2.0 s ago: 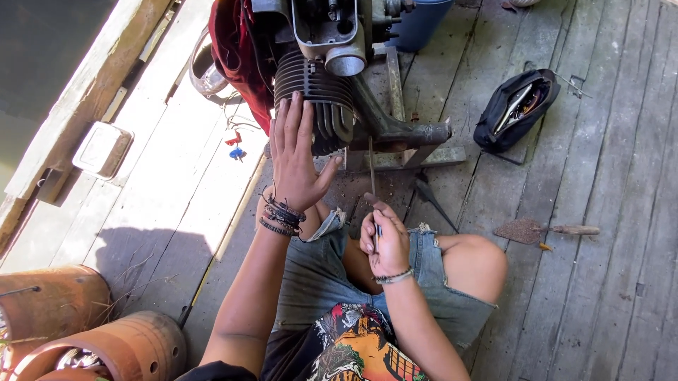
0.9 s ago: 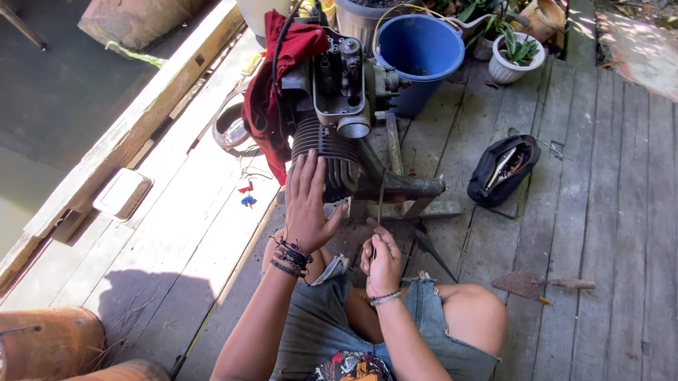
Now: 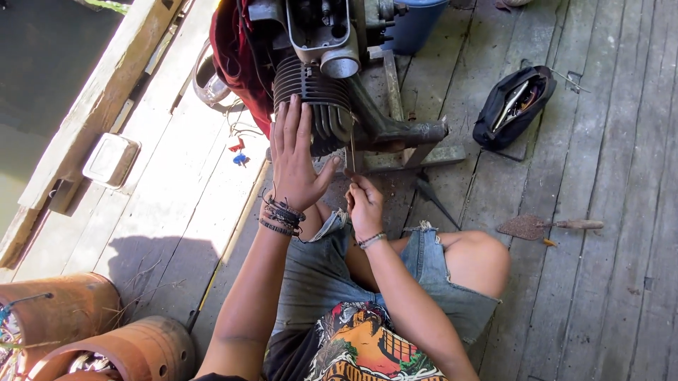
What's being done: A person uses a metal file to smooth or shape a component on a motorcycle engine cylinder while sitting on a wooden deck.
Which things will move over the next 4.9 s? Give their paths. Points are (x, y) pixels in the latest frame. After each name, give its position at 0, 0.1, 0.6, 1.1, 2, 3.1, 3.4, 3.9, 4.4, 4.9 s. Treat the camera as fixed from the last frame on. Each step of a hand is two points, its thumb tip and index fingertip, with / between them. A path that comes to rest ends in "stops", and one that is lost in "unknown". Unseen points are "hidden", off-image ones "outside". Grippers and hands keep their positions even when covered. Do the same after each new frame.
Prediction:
thin metal file: (353, 159) (359, 168) (359, 170) (357, 164) (355, 158) (353, 158) (345, 151) stops
right hand: (354, 186)/(350, 177) (360, 197)/(354, 188) (358, 200)/(352, 187) (356, 195)/(349, 183) (355, 186)/(348, 179) (353, 189)/(344, 179) (345, 173)/(338, 166) (345, 168)/(340, 161) stops

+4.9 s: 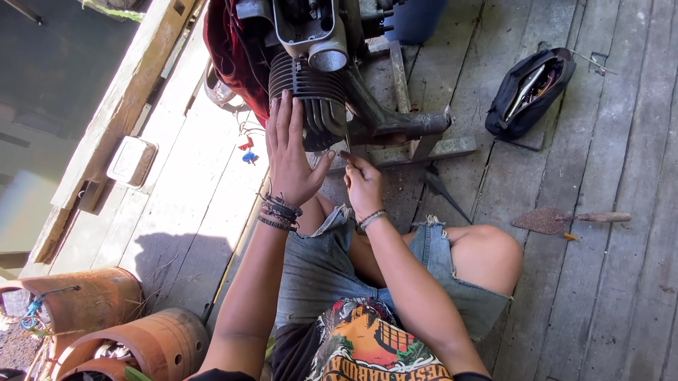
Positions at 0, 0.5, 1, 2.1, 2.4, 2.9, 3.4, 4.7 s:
right hand: (348, 165)/(342, 156) (352, 170)/(345, 159) (358, 173)/(353, 162) (347, 171)/(343, 156) (347, 167)/(345, 154) (351, 169)/(349, 155) (347, 156)/(350, 144) (350, 159)/(350, 152)

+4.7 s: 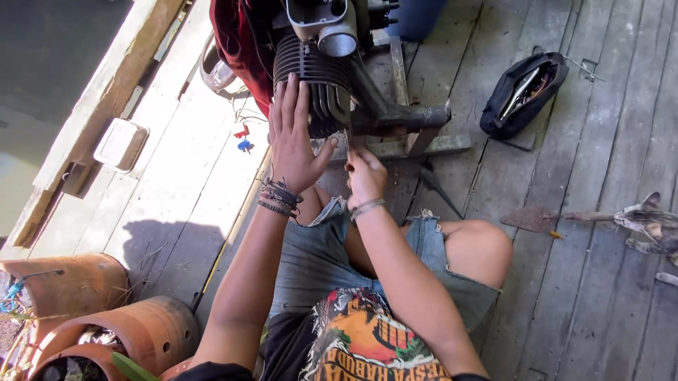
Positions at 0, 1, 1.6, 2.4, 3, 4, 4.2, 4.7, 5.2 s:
thin metal file: (350, 139) (356, 143) (352, 138) (360, 151) (350, 140) (397, 127) (379, 139) (365, 138) (390, 146)
right hand: (352, 152)/(352, 146) (360, 160)/(364, 158) (353, 151)/(358, 148) (364, 162)/(370, 160) (353, 150)/(357, 148) (386, 149)/(390, 144) (377, 167)/(376, 159) (369, 169)/(366, 161) (406, 173)/(398, 170)

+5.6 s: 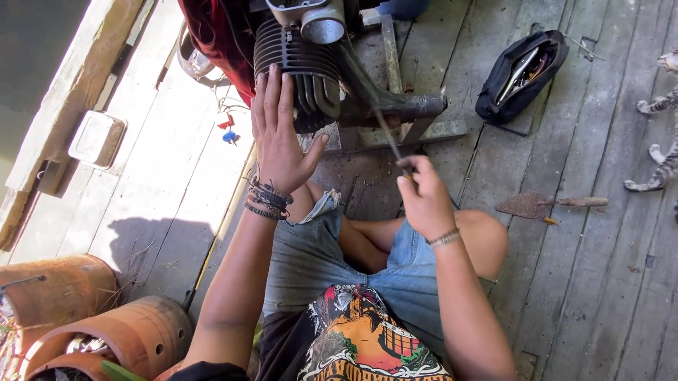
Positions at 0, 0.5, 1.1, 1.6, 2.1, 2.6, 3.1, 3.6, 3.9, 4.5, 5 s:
thin metal file: (393, 146) (423, 157) (425, 152) (435, 142) (424, 144) (377, 154) (366, 154) (358, 154) (368, 142) stops
right hand: (403, 180)/(400, 165) (419, 193)/(422, 179) (426, 185)/(426, 173) (445, 173)/(441, 159) (440, 170)/(440, 150) (388, 186)/(390, 171) (368, 172)/(366, 186) (361, 172)/(360, 188) (366, 160)/(364, 179) (363, 163)/(361, 183) (367, 165)/(365, 188)

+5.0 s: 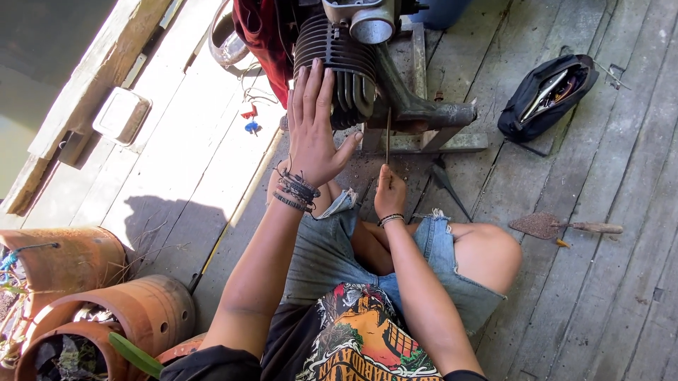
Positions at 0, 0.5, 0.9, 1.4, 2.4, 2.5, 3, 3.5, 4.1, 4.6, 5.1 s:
thin metal file: (388, 147) (385, 154) (383, 157) (390, 158) (402, 152) (402, 151) (403, 155) (402, 156) (399, 151) (403, 155) (403, 156)
right hand: (385, 167)/(380, 189) (386, 172)/(383, 193) (386, 176)/(387, 192) (398, 176)/(400, 190) (413, 165)/(422, 179) (413, 164)/(421, 178) (413, 170)/(421, 183) (412, 170)/(418, 186) (409, 165)/(415, 181) (413, 170)/(419, 185) (413, 167)/(420, 183)

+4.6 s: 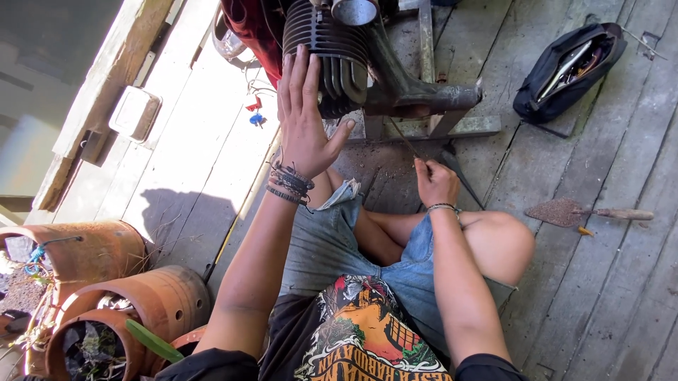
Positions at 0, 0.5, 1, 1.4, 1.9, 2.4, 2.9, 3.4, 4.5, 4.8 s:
thin metal file: (408, 144) (408, 145) (407, 141) (411, 140) (407, 139) (405, 140) (397, 140) (403, 142) (396, 134) (400, 133)
right hand: (418, 159)/(425, 175) (418, 157)/(427, 173) (419, 154)/(429, 167) (424, 153)/(434, 164) (419, 150)/(429, 159) (418, 152)/(426, 157) (409, 153)/(419, 166) (415, 155)/(421, 166) (404, 147)/(412, 163) (408, 149)/(418, 165)

